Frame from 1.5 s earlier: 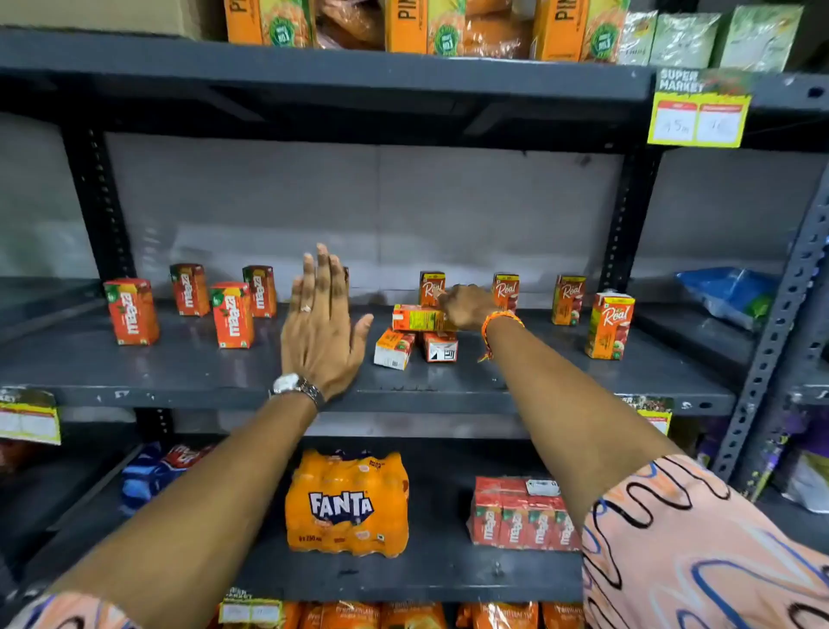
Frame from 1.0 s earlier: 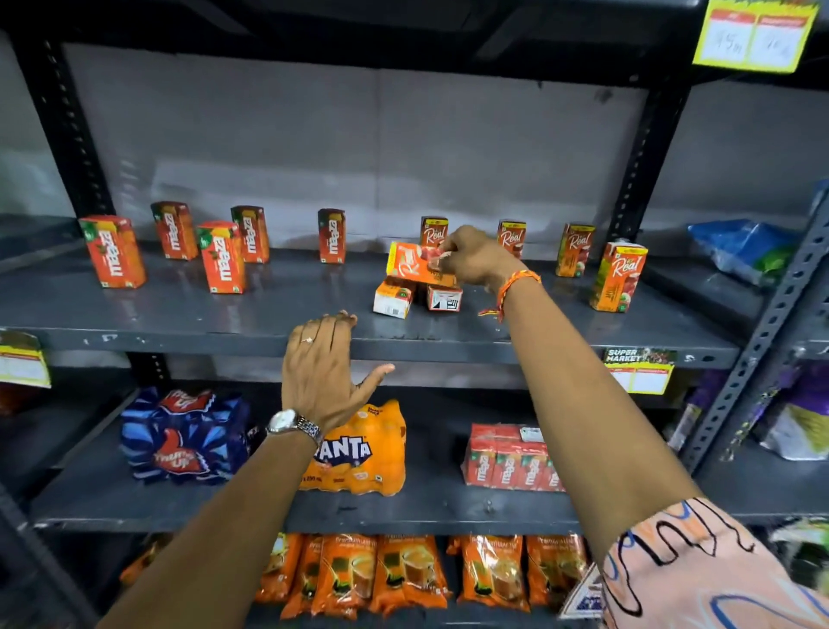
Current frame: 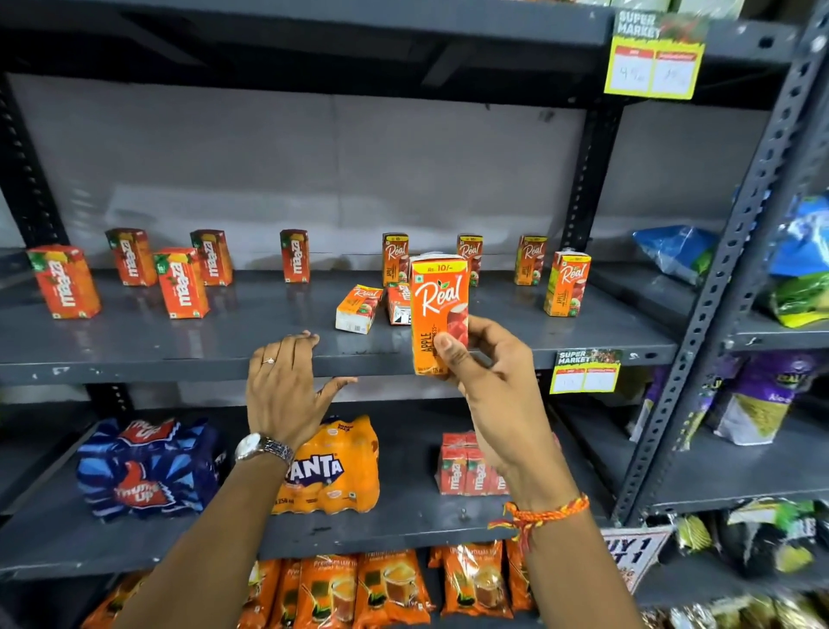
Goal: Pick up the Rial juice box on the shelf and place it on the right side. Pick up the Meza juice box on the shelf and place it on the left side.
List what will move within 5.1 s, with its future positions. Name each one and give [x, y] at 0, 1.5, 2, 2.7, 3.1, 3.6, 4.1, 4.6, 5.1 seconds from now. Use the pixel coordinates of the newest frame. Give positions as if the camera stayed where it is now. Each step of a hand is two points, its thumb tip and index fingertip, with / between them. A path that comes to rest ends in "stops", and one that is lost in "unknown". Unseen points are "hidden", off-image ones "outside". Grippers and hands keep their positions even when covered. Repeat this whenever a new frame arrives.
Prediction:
orange Real juice box: [439, 314] [491, 280] stops
red Maaza juice box: [399, 303] [396, 301] [389, 300] [446, 242] [430, 253] [274, 275] [269, 282] stops
orange Real juice box: [359, 309] [359, 309] [359, 309] [359, 309] [359, 309] [359, 309] [359, 309] [342, 305] [345, 285]
left hand: [352, 373]/[310, 346] [351, 372]/[309, 347] [352, 373]/[309, 347] [350, 372]/[308, 345] [338, 374]/[307, 341] [229, 379]/[199, 346] [231, 379]/[201, 348] [235, 378]/[201, 346] [241, 376]/[207, 345]
right hand: [440, 335]/[442, 322] [387, 292]/[412, 307] [399, 298]/[407, 307] [447, 289]/[462, 266] [403, 294]/[419, 274] [266, 307]/[283, 291] [261, 309]/[288, 286] [346, 300]/[371, 309] [355, 294]/[351, 308]

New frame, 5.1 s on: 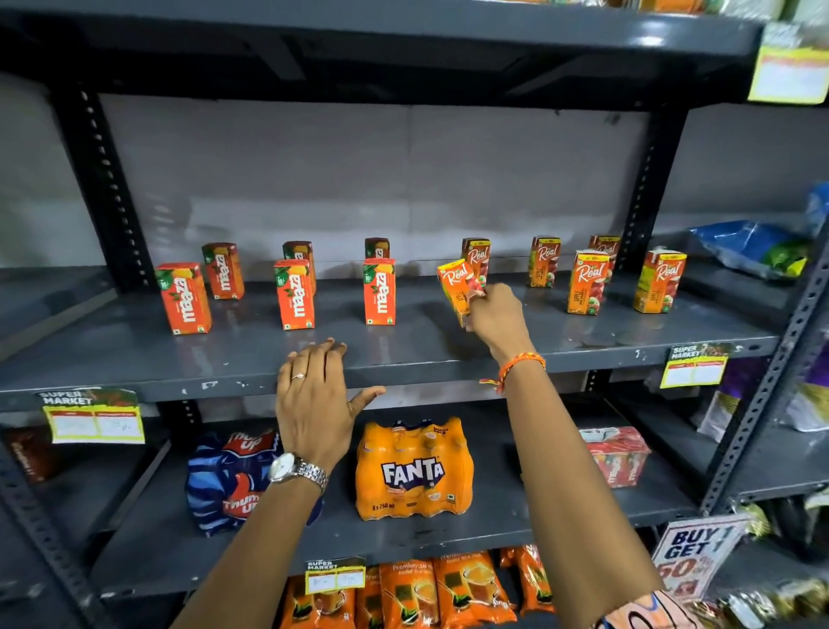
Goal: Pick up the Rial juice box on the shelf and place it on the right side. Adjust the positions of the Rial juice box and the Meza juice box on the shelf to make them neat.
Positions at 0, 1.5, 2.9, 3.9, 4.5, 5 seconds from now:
orange Real juice box: [461, 291] [499, 285] stops
left hand: [379, 383]/[335, 354] [486, 374]/[455, 345] [515, 305]/[487, 294] [520, 359]/[496, 345] [535, 372]/[492, 341] [500, 364]/[503, 342]
right hand: [475, 299]/[467, 313] [499, 309]/[505, 294] [593, 303]/[588, 286] [653, 292]/[689, 275] [638, 304]/[668, 283] [594, 333]/[608, 293]

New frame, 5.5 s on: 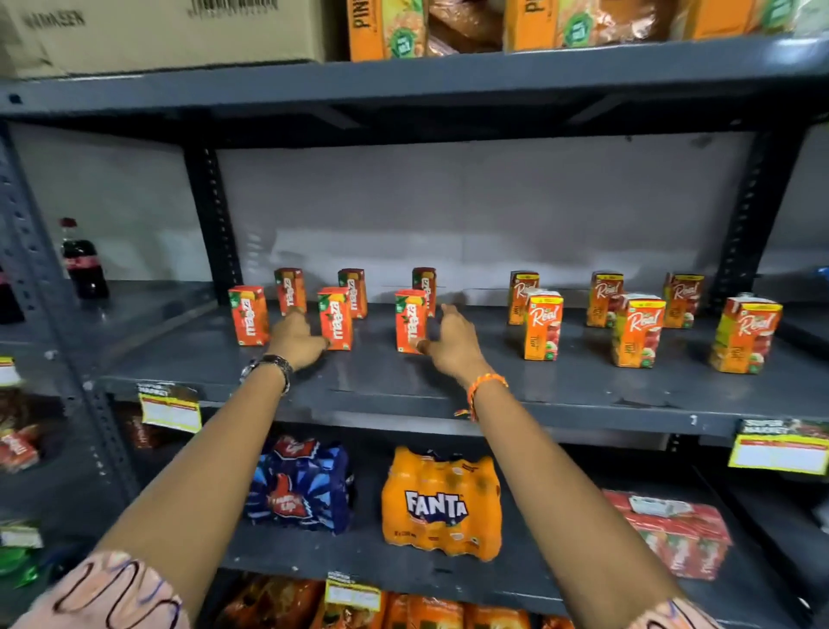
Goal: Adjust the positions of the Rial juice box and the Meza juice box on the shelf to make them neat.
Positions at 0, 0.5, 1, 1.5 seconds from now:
left hand: [326, 348]/[312, 331] [334, 344]/[333, 329] stops
right hand: [416, 342]/[428, 318] [416, 343]/[425, 338] [420, 350]/[432, 336] [417, 348]/[431, 335]

